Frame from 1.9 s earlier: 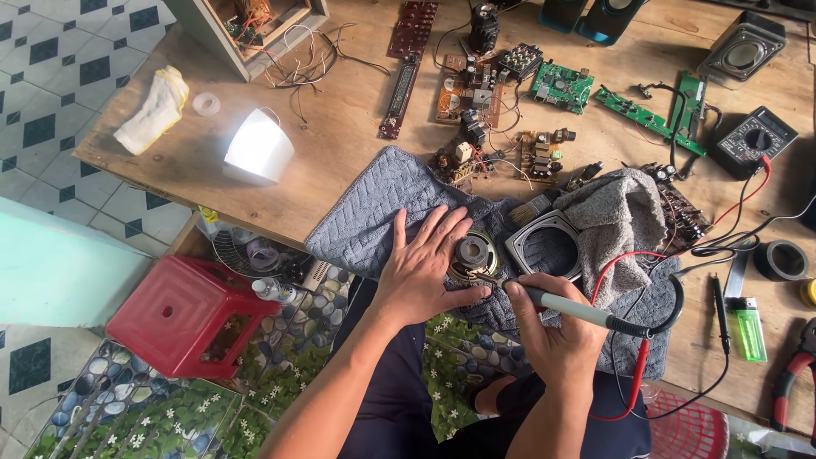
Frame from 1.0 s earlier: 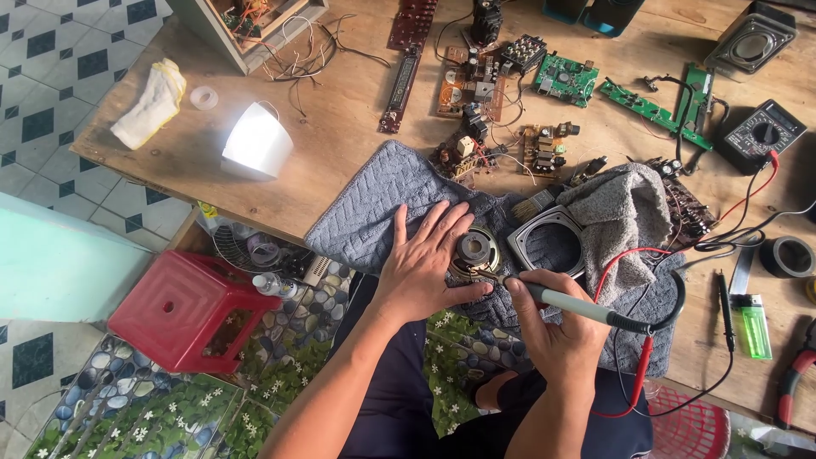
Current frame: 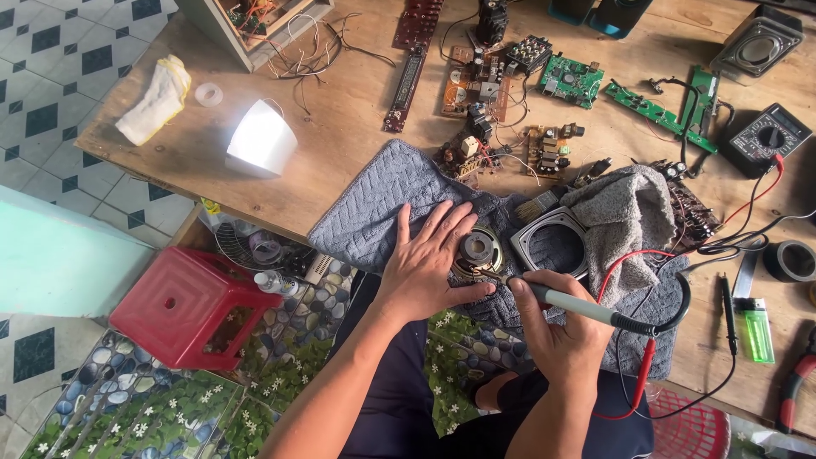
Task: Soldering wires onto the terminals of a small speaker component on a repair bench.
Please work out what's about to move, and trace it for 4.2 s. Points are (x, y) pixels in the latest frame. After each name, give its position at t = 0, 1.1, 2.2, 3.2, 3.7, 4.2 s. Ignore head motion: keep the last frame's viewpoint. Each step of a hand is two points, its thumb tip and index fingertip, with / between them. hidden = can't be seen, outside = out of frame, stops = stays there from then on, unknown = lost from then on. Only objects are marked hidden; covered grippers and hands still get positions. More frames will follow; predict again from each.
right hand: (517, 283)/(527, 280) (520, 285)/(532, 280) (517, 282)/(528, 277) (531, 278)/(543, 279) stops

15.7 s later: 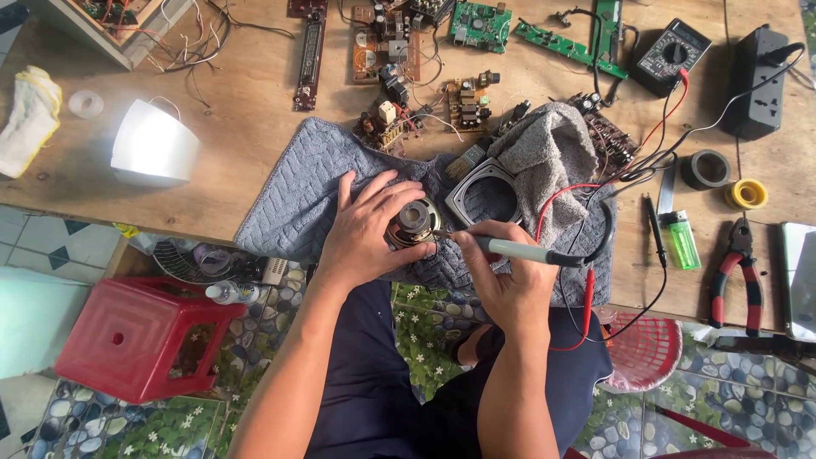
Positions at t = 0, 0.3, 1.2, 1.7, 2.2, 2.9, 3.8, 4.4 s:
right hand: (460, 233)/(468, 233) (464, 232)/(470, 230) (463, 232)/(471, 231) (464, 233)/(472, 232) (462, 237)/(472, 232) (447, 241)/(456, 237) stops

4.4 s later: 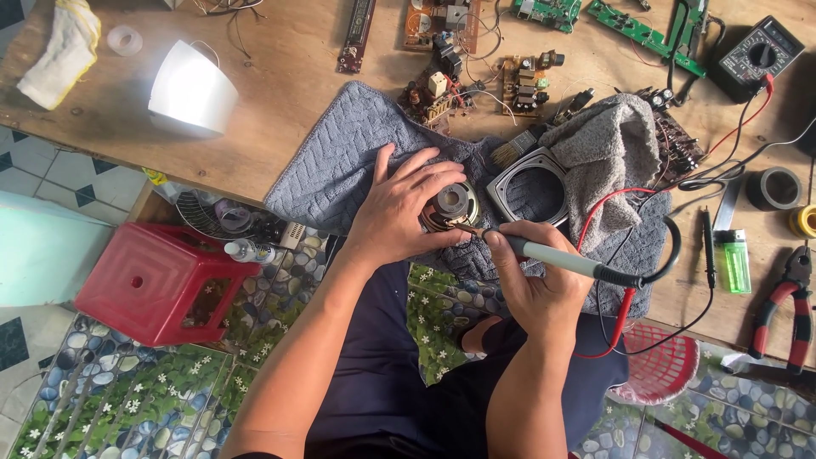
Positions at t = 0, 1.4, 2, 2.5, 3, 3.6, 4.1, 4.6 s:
soldering iron with gray-white handle: (549, 255) (568, 256) (567, 256) (698, 252) (793, 282) (798, 272) outside outside
right hand: (490, 229)/(503, 228) (508, 226)/(518, 224) (510, 226)/(521, 226) (688, 232)/(665, 235) (789, 283)/outside (787, 271)/(815, 273) outside outside

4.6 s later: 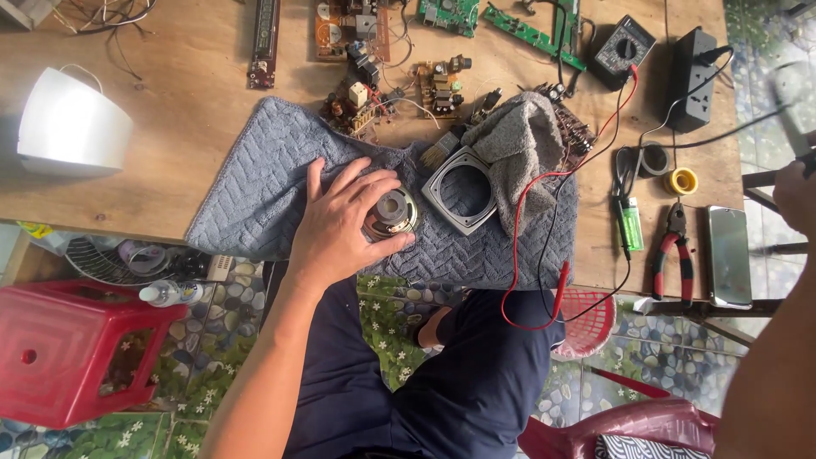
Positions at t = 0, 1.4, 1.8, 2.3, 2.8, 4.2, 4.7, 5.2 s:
soldering iron with gray-white handle: (797, 134) (676, 133) (676, 133) (674, 138) (747, 106) (698, 145) stops
left hand: (411, 237)/(397, 184) (381, 216)/(361, 167) (411, 309)/(418, 302) (367, 316)/(349, 338) (361, 313)/(348, 331) (360, 306)/(348, 326) (357, 308)/(349, 323) (358, 310)/(344, 329)
right hand: (788, 186)/(801, 193) (583, 308)/(603, 303) (707, 254)/(718, 246) (689, 158)/(690, 140) (765, 128)/(763, 118) (643, 222)/(646, 212) (561, 300)/(597, 296) (610, 241)/(629, 239)

